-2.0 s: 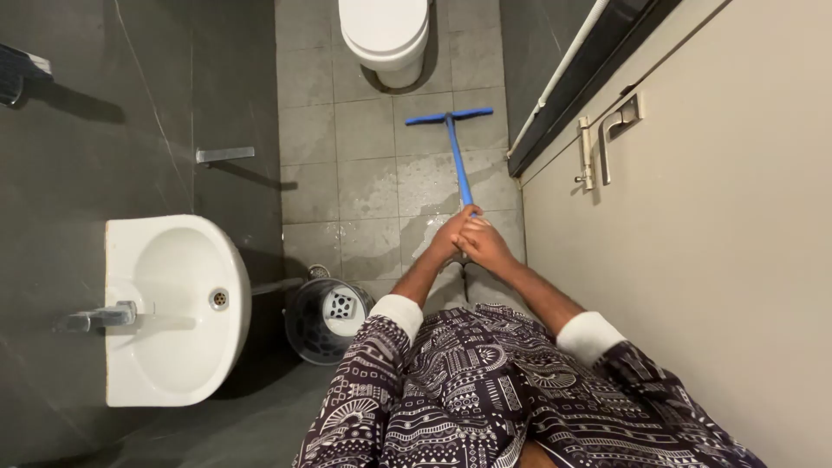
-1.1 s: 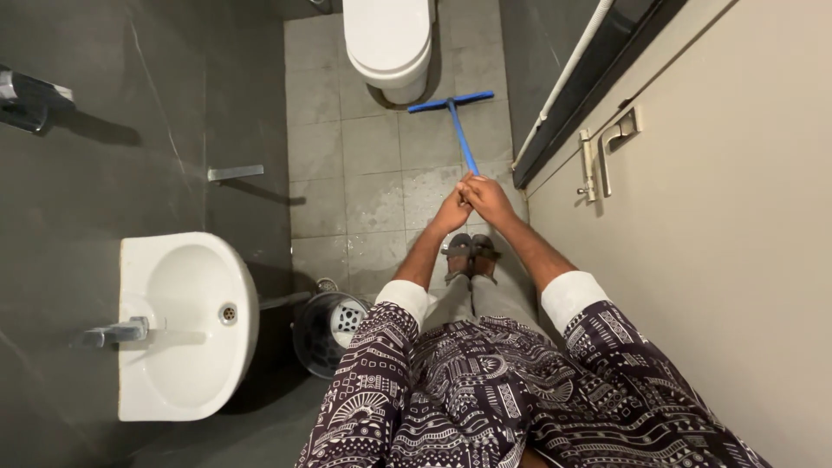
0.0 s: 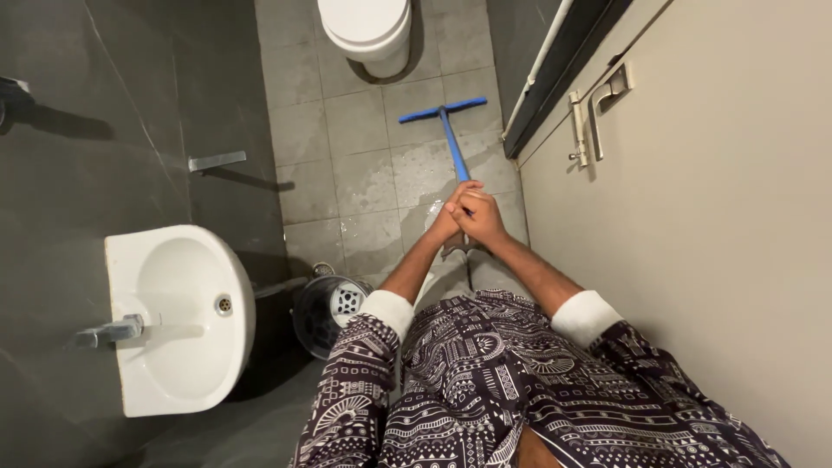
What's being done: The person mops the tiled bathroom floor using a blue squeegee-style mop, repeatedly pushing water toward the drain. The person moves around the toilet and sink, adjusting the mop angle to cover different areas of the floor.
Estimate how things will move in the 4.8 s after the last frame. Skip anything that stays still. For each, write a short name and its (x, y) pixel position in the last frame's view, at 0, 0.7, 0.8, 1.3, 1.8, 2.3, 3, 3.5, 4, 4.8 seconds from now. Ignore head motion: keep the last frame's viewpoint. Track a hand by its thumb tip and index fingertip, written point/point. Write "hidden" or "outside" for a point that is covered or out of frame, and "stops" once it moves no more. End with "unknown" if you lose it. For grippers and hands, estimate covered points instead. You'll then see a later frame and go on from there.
blue squeegee mop: (454, 146) (459, 148) (458, 150) (452, 161) (461, 162) (458, 152) (465, 160) (464, 153) (466, 156) (459, 166)
left hand: (482, 215)/(484, 182) (480, 214)/(485, 201) (476, 205)/(481, 194) (464, 212)/(462, 213) (465, 215)/(468, 210) (464, 229)/(467, 216) (484, 228)/(478, 220) stops
right hand: (448, 205)/(462, 215) (453, 206)/(463, 222) (447, 206)/(460, 221) (424, 244)/(444, 245) (431, 255)/(450, 255) (423, 263)/(442, 264) (445, 259)/(464, 262) stops

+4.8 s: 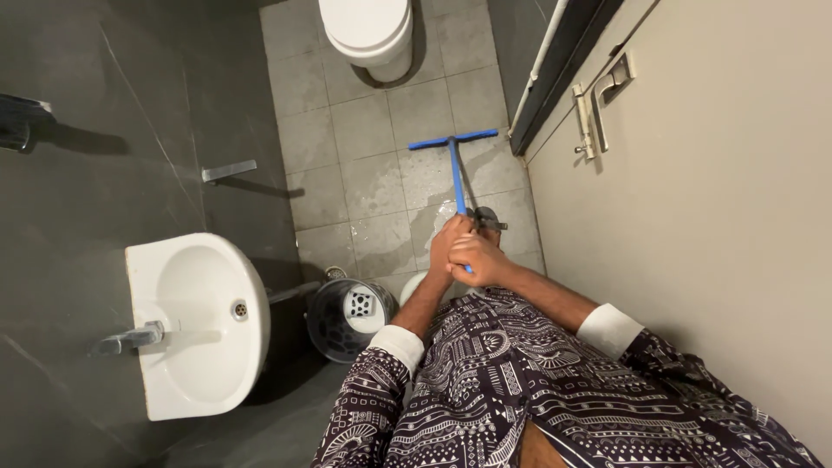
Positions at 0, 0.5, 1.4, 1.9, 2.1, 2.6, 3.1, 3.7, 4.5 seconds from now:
left hand: (479, 234)/(477, 227) (477, 233)/(471, 228) (481, 241)/(483, 226) (471, 234)/(479, 221) (471, 230)/(472, 220) (463, 234)/(465, 224) (475, 236)/(472, 216) (469, 242)/(468, 243) (456, 247)/(451, 245)
right hand: (446, 265)/(464, 267) (452, 260)/(468, 264) (445, 268)/(461, 272) (439, 270)/(456, 272) (434, 273)/(452, 275) (428, 272)/(444, 272) (440, 270)/(451, 271) (431, 274)/(449, 278) (415, 294)/(433, 290)

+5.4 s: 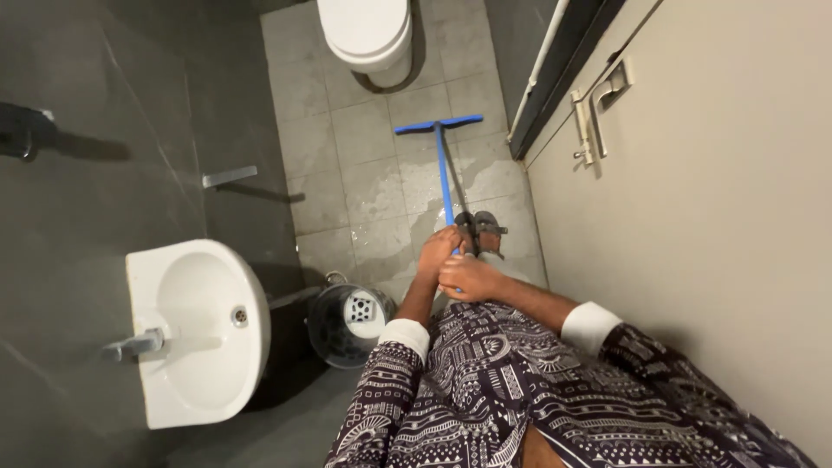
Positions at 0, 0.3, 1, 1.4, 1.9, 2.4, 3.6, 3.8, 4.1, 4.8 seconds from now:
blue squeegee mop: (443, 172) (435, 182) (402, 225) (374, 234) (359, 241) (331, 262) (312, 273) (325, 265) (318, 269) (344, 255)
left hand: (467, 245)/(460, 240) (472, 229)/(470, 230) (477, 242)/(469, 234) (449, 247)/(443, 242) (433, 250)/(430, 247) (398, 262)/(398, 261) (382, 270)/(377, 258) (398, 258)/(394, 249) (385, 267)/(382, 258) (415, 252)/(412, 242)
right hand: (439, 285)/(449, 285) (464, 259)/(457, 256) (484, 251)/(481, 256) (462, 259)/(458, 266) (446, 264)/(442, 272) (414, 279)/(410, 286) (372, 266)/(370, 275) (391, 249)/(392, 265) (373, 271)/(386, 281) (398, 250)/(413, 272)

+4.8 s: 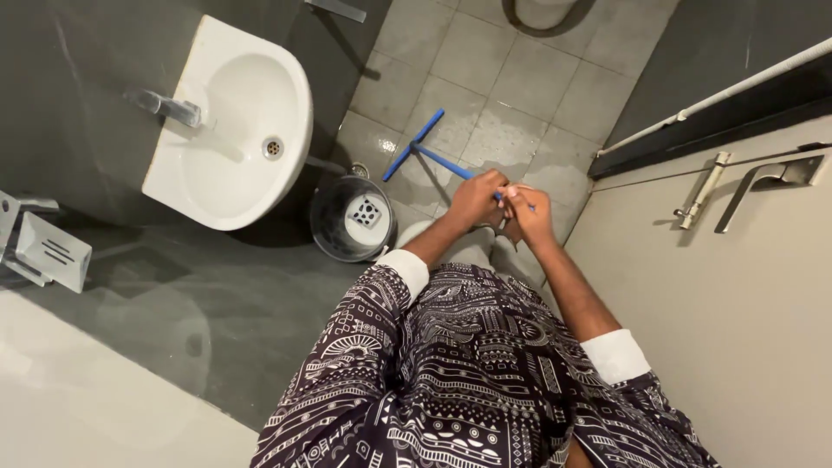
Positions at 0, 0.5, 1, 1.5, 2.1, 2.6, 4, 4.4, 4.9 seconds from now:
blue squeegee mop: (442, 160) (478, 166) (472, 150) (472, 157) (474, 167) (468, 155) (519, 162) (520, 155) (538, 155)
left hand: (499, 200)/(503, 189) (547, 221)/(550, 212) (516, 215)/(524, 206) (510, 230)/(517, 219) (507, 234)/(509, 226) (500, 226)/(504, 216) (527, 241)/(532, 233) (522, 232)/(524, 224) (532, 229)/(538, 221)
right hand: (506, 188)/(503, 216) (578, 211)/(570, 246) (539, 212)/(529, 237) (518, 231)/(515, 251) (511, 235)/(515, 255) (485, 237)/(499, 248) (507, 246)/(519, 261) (494, 253)/(507, 261) (498, 245)/(512, 257)

